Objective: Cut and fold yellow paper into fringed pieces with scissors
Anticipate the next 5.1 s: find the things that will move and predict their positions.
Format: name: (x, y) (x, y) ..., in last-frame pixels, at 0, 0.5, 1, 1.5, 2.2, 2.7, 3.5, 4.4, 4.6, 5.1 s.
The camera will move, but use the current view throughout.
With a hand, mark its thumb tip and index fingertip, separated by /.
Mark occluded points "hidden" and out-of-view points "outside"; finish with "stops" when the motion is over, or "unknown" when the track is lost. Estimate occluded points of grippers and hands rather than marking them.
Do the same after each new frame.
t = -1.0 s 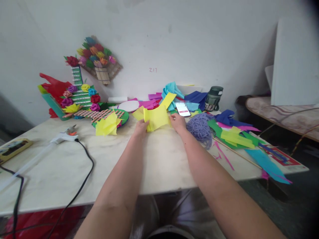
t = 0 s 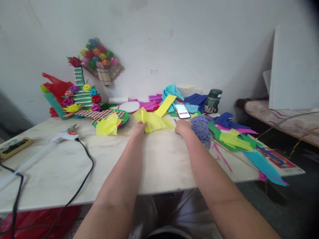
folded yellow crepe paper: (154, 121) (151, 120) (149, 119) (145, 118) (145, 118) (146, 119) (148, 118) (145, 118) stops
black-handled scissors: (177, 125) (177, 119) (170, 115) (165, 125) (166, 129) (159, 124) (152, 128) (166, 127) (168, 130) (163, 127)
left hand: (148, 123)/(149, 121) (147, 122)/(147, 120) (146, 120)/(146, 117) (143, 119)/(144, 116) (143, 119)/(142, 115) (146, 120)/(147, 119) (152, 119)/(152, 122) unknown
right hand: (176, 129)/(177, 125) (177, 124)/(177, 120) (168, 116)/(168, 119) (165, 126)/(163, 129) (166, 127)/(166, 134) (158, 129)/(160, 127) (152, 135)/(154, 127) (165, 128)/(166, 132) (167, 131)/(168, 135) (161, 128)/(162, 132)

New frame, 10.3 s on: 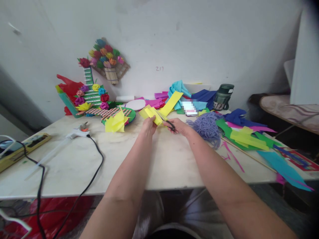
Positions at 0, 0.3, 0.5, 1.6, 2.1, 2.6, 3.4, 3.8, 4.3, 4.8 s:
right hand: (162, 123)/(167, 127) (161, 124)/(167, 127) (161, 124)/(167, 127) (162, 126)/(163, 121) (163, 122)/(165, 127) (162, 122)/(165, 127) (161, 123)/(164, 126) (161, 123)/(164, 126) (161, 125)/(165, 128) (162, 123)/(166, 127)

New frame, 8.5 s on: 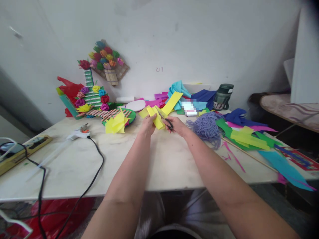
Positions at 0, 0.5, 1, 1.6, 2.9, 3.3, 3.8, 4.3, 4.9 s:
black-handled scissors: (164, 119) (166, 119) (166, 118) (167, 119) (167, 118) (167, 119) (167, 118) (168, 118) (173, 114)
left hand: (158, 114)/(156, 112) (161, 115)/(160, 113) (160, 115)/(159, 112) (162, 116)/(162, 114) (161, 117)/(161, 114) (161, 117)/(161, 115) (162, 118)/(163, 116) (161, 118)/(162, 116) (152, 115)/(151, 114)
right hand: (161, 122)/(165, 125) (163, 121)/(167, 124) (162, 121)/(166, 123) (164, 120)/(166, 123) (164, 121)/(165, 122) (164, 120)/(165, 122) (164, 120)/(168, 123) (164, 119)/(166, 123) (169, 117)/(172, 114)

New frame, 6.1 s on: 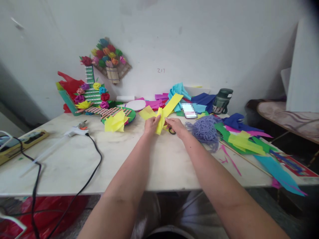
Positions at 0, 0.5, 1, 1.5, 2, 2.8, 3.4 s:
left hand: (160, 116)/(157, 124) (160, 117)/(159, 125) (161, 120)/(158, 124) (158, 120)/(159, 123) (157, 123)/(157, 121) (153, 119)/(155, 121) (154, 120)/(154, 121)
right hand: (165, 118)/(164, 123) (164, 121)/(166, 124) (167, 119)/(169, 123) (165, 122)/(166, 125) (165, 122)/(168, 125) (168, 120)/(168, 121) (170, 121)/(171, 118)

